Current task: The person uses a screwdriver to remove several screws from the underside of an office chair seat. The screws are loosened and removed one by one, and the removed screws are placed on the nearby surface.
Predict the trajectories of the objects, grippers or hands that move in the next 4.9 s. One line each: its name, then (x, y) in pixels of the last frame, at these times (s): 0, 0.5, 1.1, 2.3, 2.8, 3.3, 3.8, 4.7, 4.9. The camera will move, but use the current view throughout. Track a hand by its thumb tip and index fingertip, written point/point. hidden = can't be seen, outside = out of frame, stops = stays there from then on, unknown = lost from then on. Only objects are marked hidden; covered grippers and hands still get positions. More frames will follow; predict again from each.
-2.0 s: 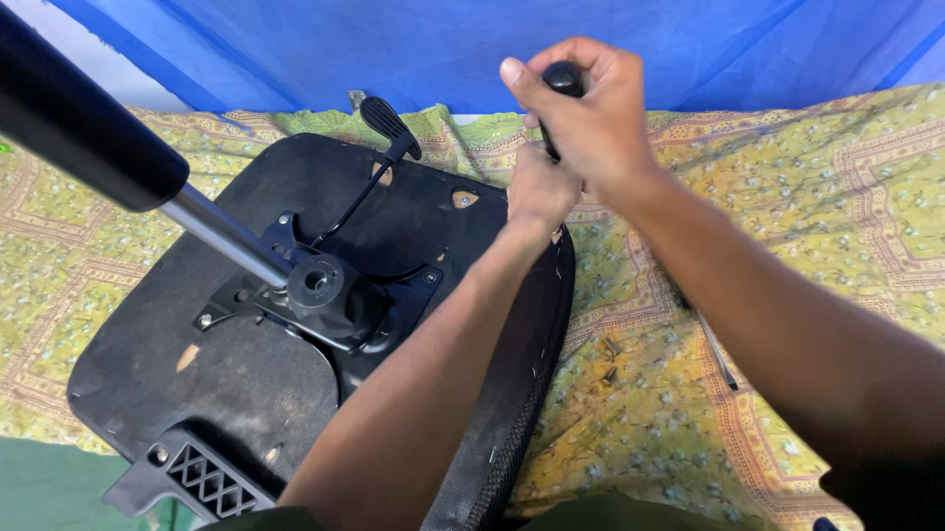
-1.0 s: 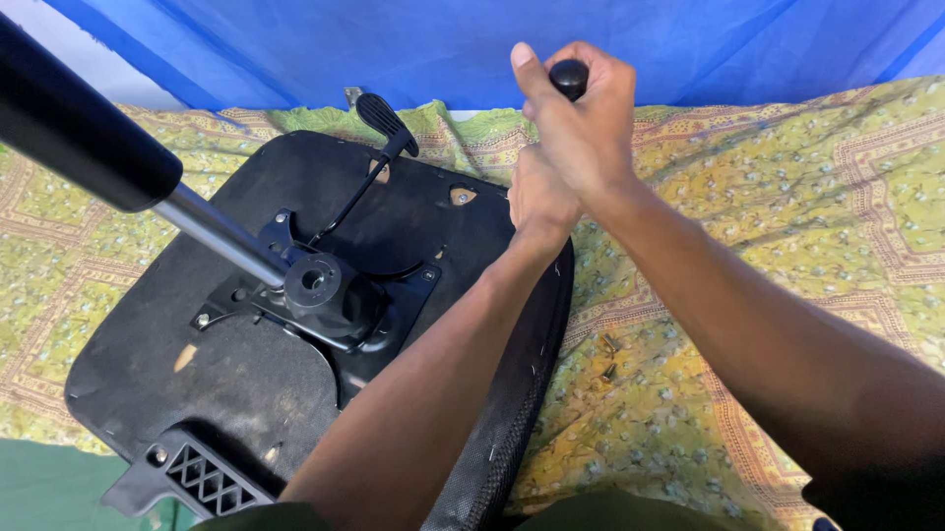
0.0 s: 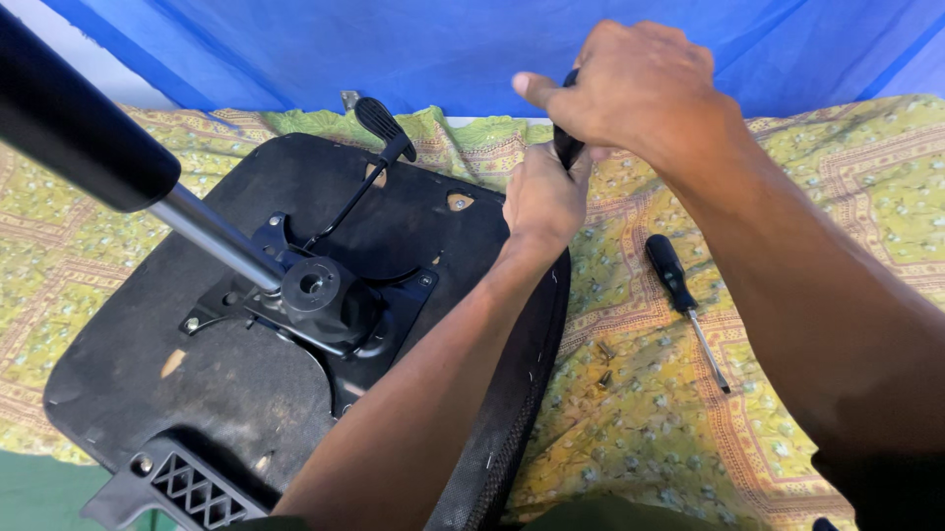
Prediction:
screwdriver with black ribbed handle: (567, 143) (577, 143) (573, 145) (560, 142) (554, 154) (570, 79) (563, 142) (561, 142) (566, 85)
left hand: (590, 154)/(569, 168) (618, 150)/(609, 162) (622, 155)/(604, 176) (593, 156)/(579, 176) (593, 150)/(586, 159) (578, 153)/(550, 148) (590, 167)/(563, 161) (599, 139)/(590, 153) (587, 167)/(574, 182)
right hand: (530, 92)/(597, 119) (556, 131)/(567, 114) (559, 138)/(580, 121) (550, 127)/(550, 111) (491, 86)/(532, 121) (518, 42)/(539, 69) (519, 83)/(549, 109) (516, 74)/(536, 102) (513, 61)/(531, 85)

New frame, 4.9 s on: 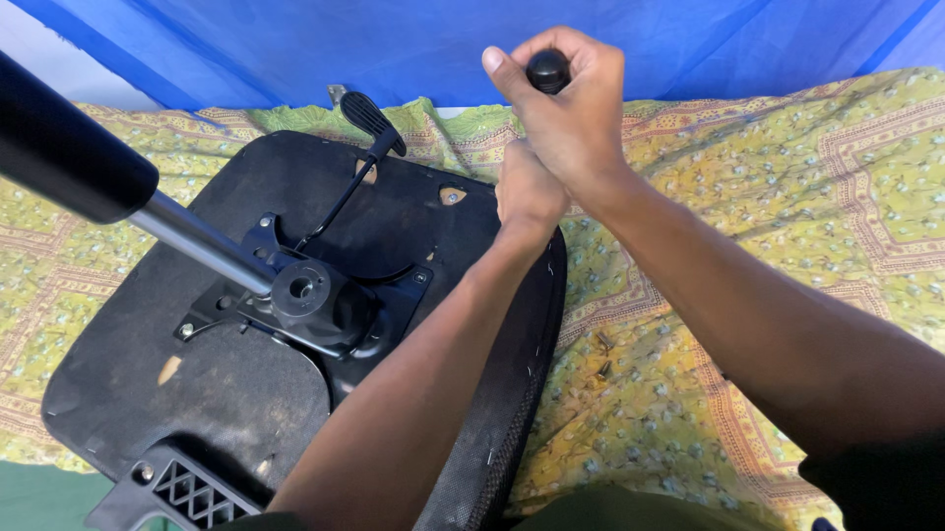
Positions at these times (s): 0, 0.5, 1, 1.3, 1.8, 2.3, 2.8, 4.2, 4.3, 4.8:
screwdriver with black ribbed handle: (548, 77) (553, 137) (541, 141) (550, 137) (549, 136) (543, 77) (554, 140) (553, 134) (557, 134) (550, 84)
left hand: (572, 159)/(560, 175) (583, 154)/(573, 163) (580, 151)/(576, 142) (579, 156)/(562, 170) (584, 145)/(574, 142) (564, 146)/(538, 150) (575, 160)/(559, 155) (590, 142)/(568, 140) (582, 159)/(559, 162) (584, 158)/(557, 171)
right hand: (491, 53)/(511, 78) (497, 78)/(537, 105) (486, 66)/(514, 110) (497, 75)/(517, 107) (518, 36)/(539, 100) (493, 56)/(511, 85) (501, 85)/(544, 105) (513, 56)/(542, 93) (514, 71)/(547, 97) (492, 60)/(521, 90)

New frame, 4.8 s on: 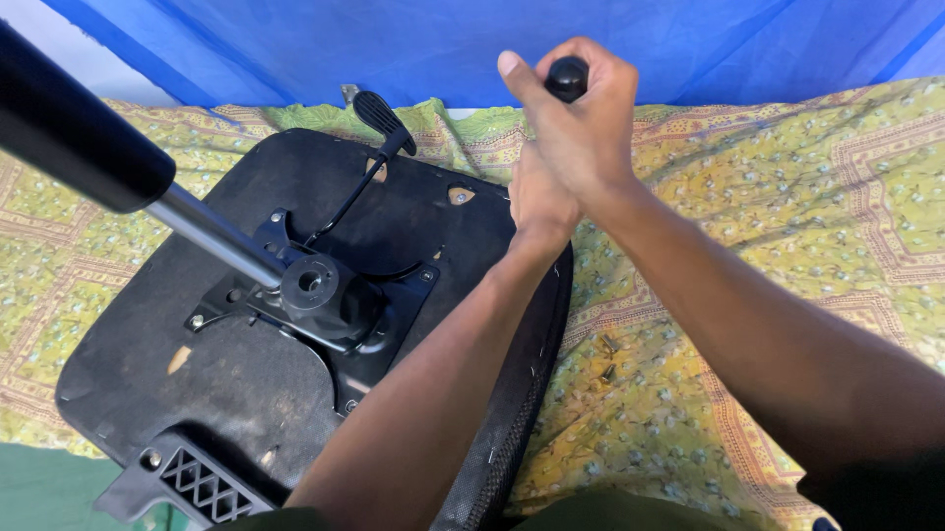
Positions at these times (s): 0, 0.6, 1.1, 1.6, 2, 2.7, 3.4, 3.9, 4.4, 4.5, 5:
screwdriver with black ribbed handle: (565, 84) (567, 134) (568, 133) (550, 129) (561, 135) (556, 136) (550, 138) (544, 136) (558, 133) stops
left hand: (596, 159)/(568, 171) (596, 145)/(574, 133) (600, 145)/(581, 146) (586, 147)/(567, 155) (591, 157)/(571, 162) (594, 149)/(589, 150) (581, 168)/(578, 178) (577, 150)/(570, 167) (584, 164)/(566, 177) (586, 161)/(567, 170) (593, 156)/(595, 171)
right hand: (509, 58)/(537, 89) (530, 69)/(555, 97) (527, 59)/(563, 89) (520, 42)/(532, 68) (522, 74)/(557, 93) (515, 58)/(547, 87) (521, 60)/(531, 94) (504, 50)/(506, 78) (520, 69)/(552, 93) (525, 67)/(554, 94) (528, 45)/(545, 85)

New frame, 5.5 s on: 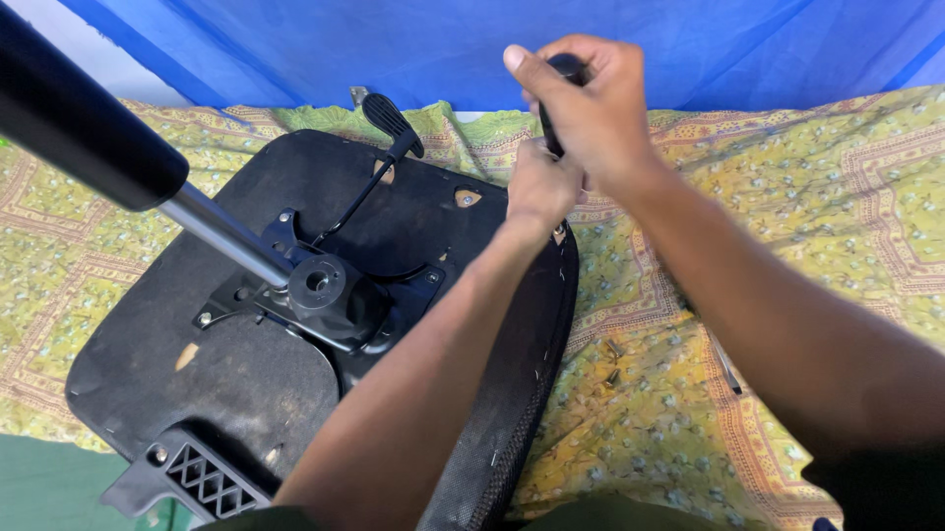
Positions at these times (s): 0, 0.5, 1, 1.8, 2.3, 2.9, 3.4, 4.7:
screwdriver with black ribbed handle: (552, 137) (579, 138) (565, 138) (550, 142) (556, 139) (571, 139) (559, 137) (569, 127)
left hand: (586, 148)/(576, 166) (606, 165)/(591, 169) (594, 156)/(576, 154) (591, 160)/(576, 170) (595, 147)/(592, 168) (596, 167)/(584, 176) (601, 155)/(592, 174) (605, 141)/(583, 130)
right hand: (515, 56)/(526, 84) (547, 86)/(580, 104) (543, 35)/(554, 81) (513, 63)/(532, 107) (518, 61)/(532, 102) (524, 82)/(560, 113) (532, 21)/(551, 84) (552, 106)/(553, 107)

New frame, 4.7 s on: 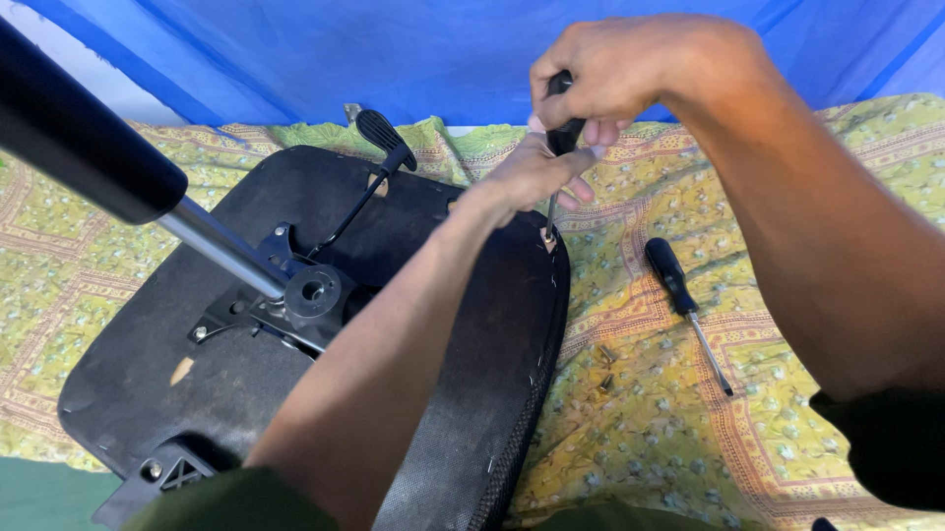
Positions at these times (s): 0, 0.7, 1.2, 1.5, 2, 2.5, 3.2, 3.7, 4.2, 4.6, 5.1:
left hand: (597, 153)/(575, 143) (586, 151)/(574, 166) (580, 157)/(583, 169) (584, 166)/(572, 175) (600, 162)/(575, 179) (589, 141)/(554, 151) (596, 168)/(569, 186) (596, 163)/(584, 177) (586, 148)/(566, 139) (577, 169)/(574, 176) (587, 151)/(593, 164)
right hand: (544, 120)/(545, 121) (519, 107)/(528, 98) (496, 67)/(518, 97) (513, 109)/(533, 124) (532, 35)/(541, 83) (517, 41)/(522, 70) (524, 65)/(567, 93) (521, 40)/(541, 91) (519, 61)/(522, 94) (516, 90)/(525, 113) (533, 73)/(516, 78)

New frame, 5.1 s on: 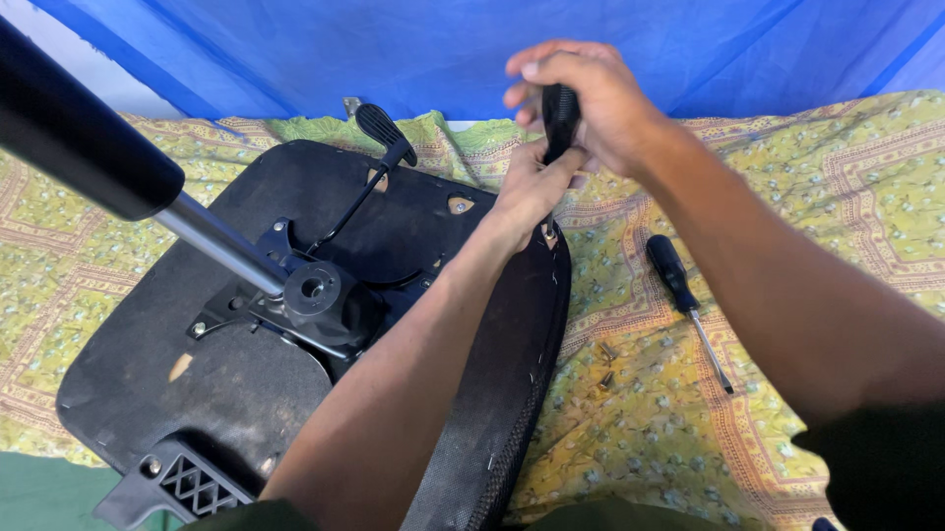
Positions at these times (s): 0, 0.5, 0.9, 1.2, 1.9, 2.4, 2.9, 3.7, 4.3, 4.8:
screwdriver with black ribbed handle: (558, 139) (560, 145) (562, 92) (560, 147) (546, 151) (515, 139) (554, 150) (558, 151) (557, 97) (536, 91)
left hand: (589, 147)/(595, 161) (590, 170)/(575, 166) (581, 167)/(571, 166) (593, 172)/(589, 176) (543, 120)/(535, 87) (544, 112)/(507, 102) (612, 112)/(595, 119) (613, 111)/(591, 119) (613, 94)/(578, 124) (579, 61)/(559, 113)
right hand: (536, 68)/(519, 73) (521, 86)/(554, 115) (515, 70)/(530, 85) (516, 81)/(545, 108) (525, 131)/(517, 124) (504, 175)/(515, 139) (521, 185)/(535, 184) (516, 189)/(521, 189) (516, 152)/(524, 140) (519, 148)/(525, 146)

